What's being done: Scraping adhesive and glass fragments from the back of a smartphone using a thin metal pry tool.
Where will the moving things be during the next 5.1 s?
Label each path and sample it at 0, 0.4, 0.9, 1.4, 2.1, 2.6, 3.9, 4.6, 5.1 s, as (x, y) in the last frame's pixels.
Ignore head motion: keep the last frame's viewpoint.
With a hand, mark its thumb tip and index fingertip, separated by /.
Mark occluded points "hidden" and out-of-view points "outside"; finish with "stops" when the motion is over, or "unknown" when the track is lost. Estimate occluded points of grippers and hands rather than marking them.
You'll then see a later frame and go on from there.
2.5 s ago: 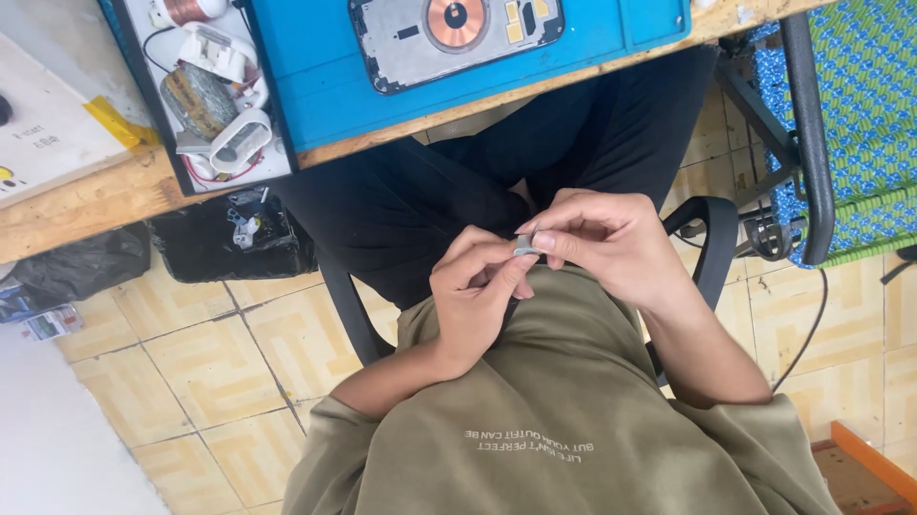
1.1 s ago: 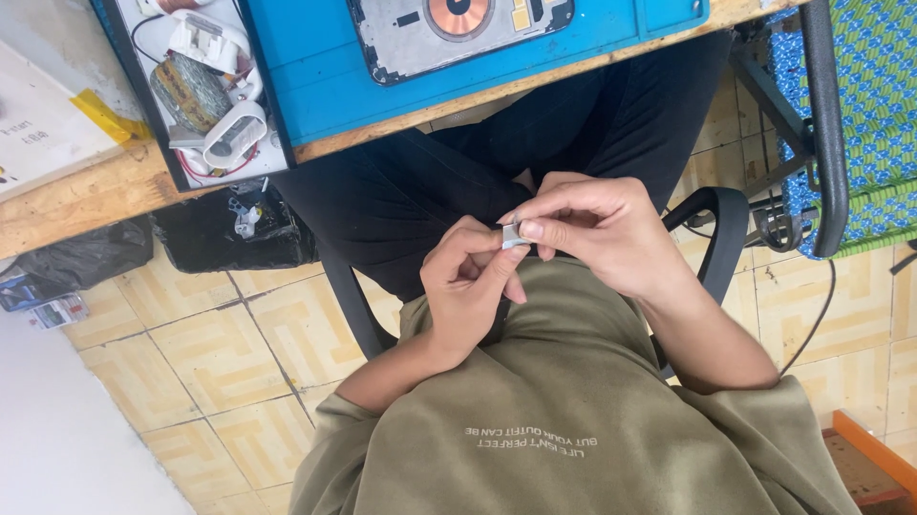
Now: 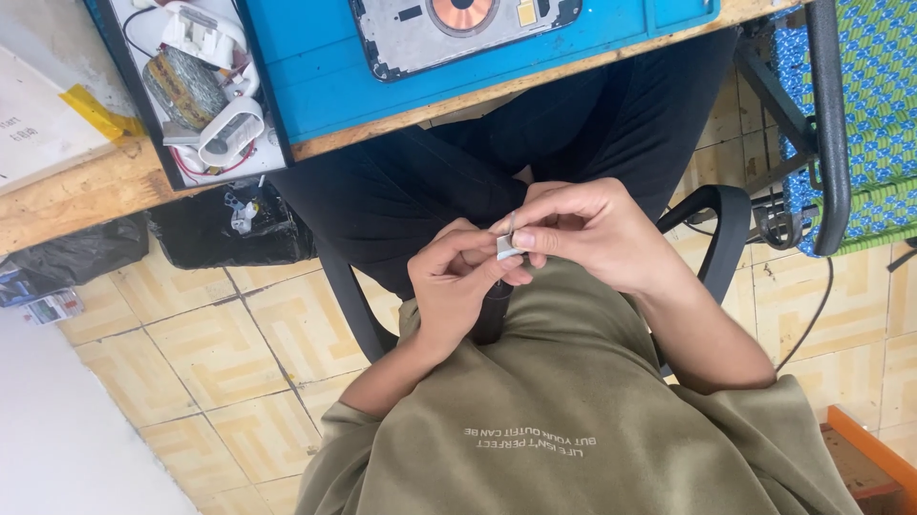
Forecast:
thin metal pry tool with black handle: (496, 295) (496, 300) (490, 299) (493, 298) (489, 299) (483, 298) (451, 242) (442, 295) (398, 197)
small silver razor blade: (509, 246) (511, 251) (501, 240) (497, 229) (499, 227) (492, 235) (246, 422) hidden hidden
left hand: (515, 258)/(502, 239) (516, 261)/(506, 238) (504, 250)/(502, 238) (502, 245)/(502, 242) (519, 246)/(498, 225) (498, 246)/(494, 242) (452, 210)/(456, 219) (446, 215)/(480, 227) (367, 166)/(412, 182)
right hand: (513, 242)/(504, 228) (513, 246)/(506, 231) (505, 235)/(496, 226) (503, 222)/(491, 219) (503, 221)/(492, 213) (498, 230)/(487, 222) (258, 401)/(249, 404) (136, 202)/(122, 221) unknown

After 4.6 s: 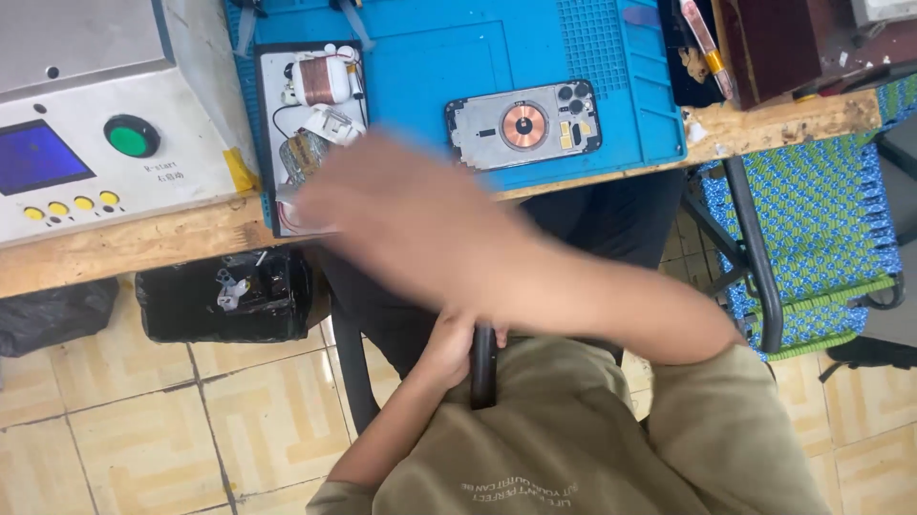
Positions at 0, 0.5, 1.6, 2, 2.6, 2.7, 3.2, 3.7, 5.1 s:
smartphone with exposed back and copper coil: (523, 126) (523, 126) (517, 108) (520, 109) (525, 117) (524, 117) (525, 116) (525, 117) (532, 118)
thin metal pry tool with black handle: (483, 351) (487, 252) (610, 188) (579, 180) (580, 176) (579, 175) (578, 177) (573, 181) (548, 188)
left hand: (493, 282)/(517, 294) (467, 227)/(495, 243) (481, 160)/(411, 128) (479, 160)/(414, 132) (482, 167)/(421, 144) (482, 167)/(420, 144) (480, 167)/(421, 142) (481, 168)/(421, 142) (482, 171)/(432, 147)

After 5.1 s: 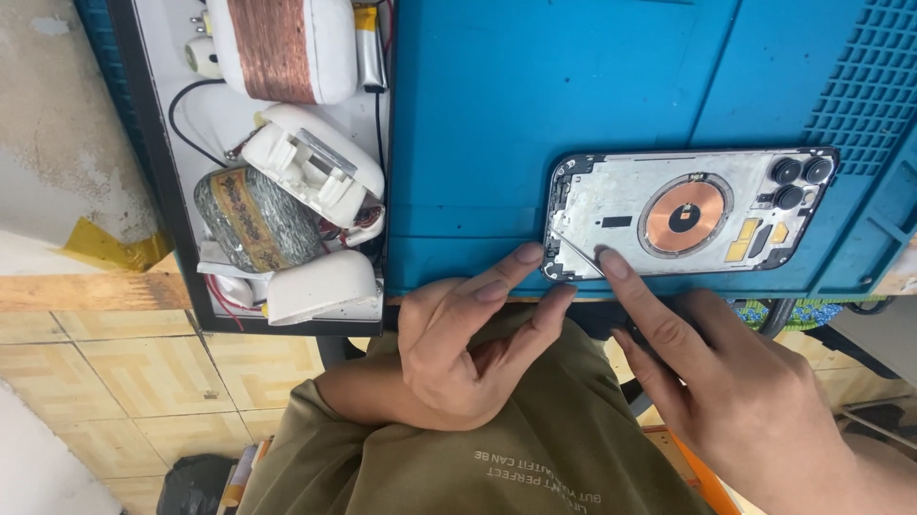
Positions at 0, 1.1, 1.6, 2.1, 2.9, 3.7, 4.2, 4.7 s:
smartphone with exposed back and copper coil: (685, 213) (688, 215) (688, 213) (691, 215) (691, 213) (697, 203) (711, 199) (708, 200)
thin metal pry tool with black handle: (653, 330) (655, 332) (648, 329) (648, 325) (646, 328) (700, 328) (699, 325) (674, 329)
left hand: (567, 288)/(505, 278) (567, 286)/(505, 276) (567, 282)/(522, 273) (567, 286)/(519, 275) (569, 283)/(516, 279) (579, 285)/(529, 288) (596, 293)/(546, 284) (596, 295)/(547, 285)
right hand: (622, 357)/(609, 269) (626, 360)/(613, 272) (614, 343)/(612, 258) (609, 345)/(614, 252) (611, 339)/(617, 247) (657, 337)/(693, 240) (661, 340)/(698, 248) (648, 368)/(642, 273)

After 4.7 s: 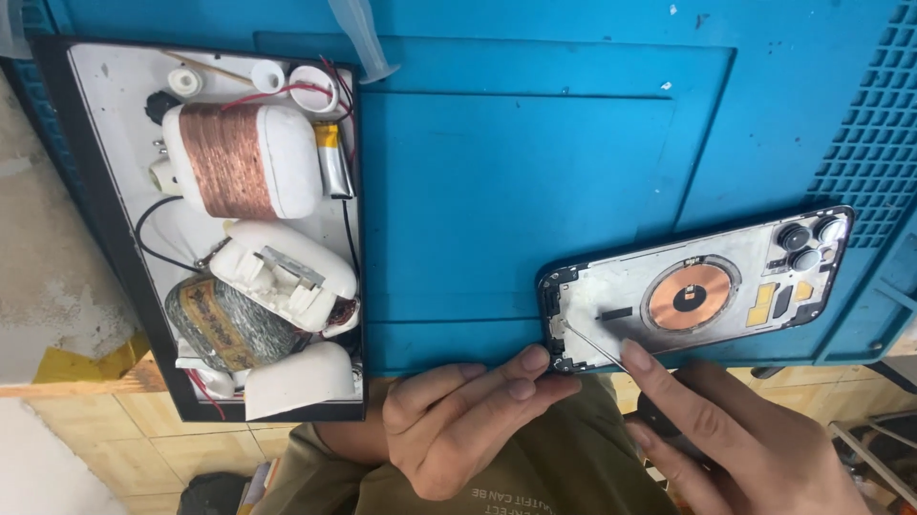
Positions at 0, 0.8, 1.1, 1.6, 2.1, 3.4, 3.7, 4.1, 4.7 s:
smartphone with exposed back and copper coil: (689, 292) (689, 302) (690, 302) (688, 302) (688, 299) (686, 303) (691, 306) (696, 312) (695, 314)
thin metal pry tool with black handle: (663, 408) (649, 405) (649, 410) (647, 410) (648, 406) (640, 408) (638, 409) (645, 419) (651, 425)
left hand: (578, 381)/(524, 380) (571, 377)/(523, 382) (571, 380)/(523, 378) (571, 382)/(521, 380) (570, 382)/(522, 378) (572, 384)/(526, 376) (572, 387)/(554, 366) stops
right hand: (639, 444)/(628, 349) (619, 430)/(606, 334) (619, 435)/(608, 339) (618, 434)/(605, 340) (616, 431)/(604, 337) (608, 426)/(609, 329) (602, 421)/(610, 331) (606, 419)/(621, 336) (612, 427)/(622, 334)

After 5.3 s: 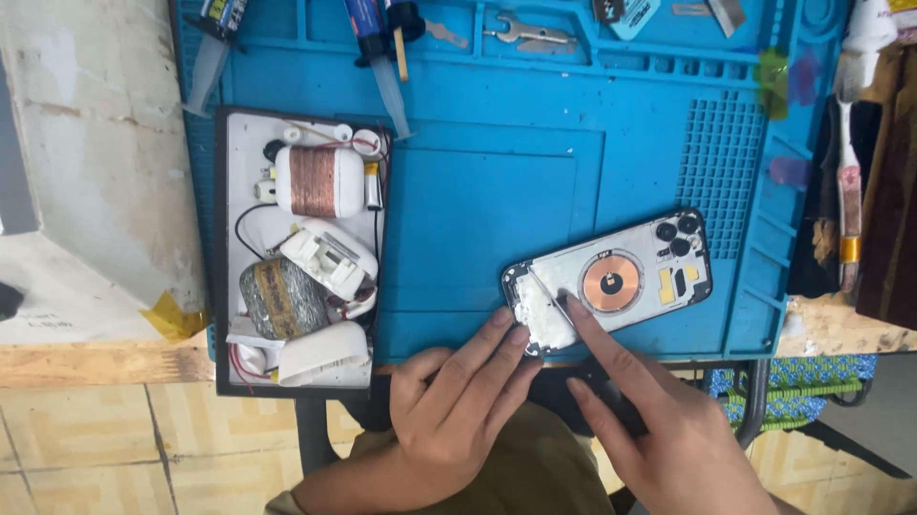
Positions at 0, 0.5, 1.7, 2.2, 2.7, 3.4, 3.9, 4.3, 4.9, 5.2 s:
thin metal pry tool with black handle: (603, 383) (590, 380) (591, 382) (592, 381) (595, 384) (602, 374) (604, 379) (622, 416) outside outside
left hand: (540, 362)/(522, 337) (540, 351)/(523, 330) (537, 350)/(523, 330) (537, 351)/(523, 331) (538, 350)/(523, 331) (542, 350)/(525, 331) (545, 351)/(526, 333) (548, 387)/(523, 361) (508, 502)/(535, 508) outside
right hand: (573, 402)/(573, 309) (567, 400)/(559, 312) (570, 401)/(557, 313) (572, 401)/(558, 314) (575, 404)/(558, 314) (576, 395)/(573, 306) (577, 397)/(574, 309) (605, 452)/(591, 354) outside/(540, 494) outside

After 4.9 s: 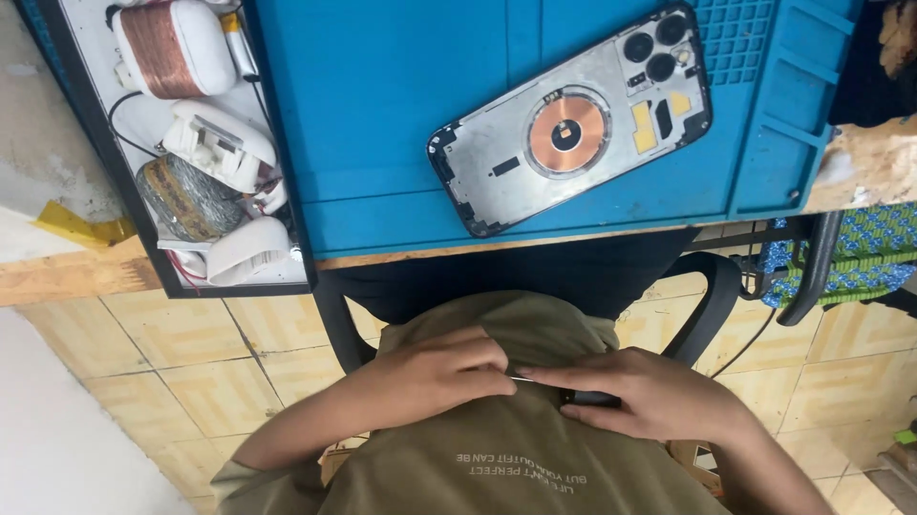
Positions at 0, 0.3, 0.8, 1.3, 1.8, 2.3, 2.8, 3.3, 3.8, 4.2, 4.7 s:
thin metal pry tool with black handle: (585, 393) (593, 418) (582, 440) outside (570, 454) (554, 443) (576, 466) (578, 467) (635, 428) (609, 322) (593, 252)
left hand: (485, 383)/(509, 387) (502, 413)/(482, 412) (501, 475)/(500, 492) outside outside/(381, 487) (460, 432)/(456, 429) (459, 479)/(473, 485) (463, 491)/(457, 496) (253, 413)/(236, 383) (329, 422)/(301, 348) (483, 241)/(407, 145)
right hand: (565, 414)/(518, 375) (573, 439)/(520, 401) (583, 458)/(517, 425) outside/(516, 505) (555, 461)/(518, 444) (585, 423)/(496, 447) (565, 494)/(509, 455) (568, 492)/(512, 457) (617, 452)/(578, 389) (585, 327)/(574, 246) (590, 298)/(550, 210)

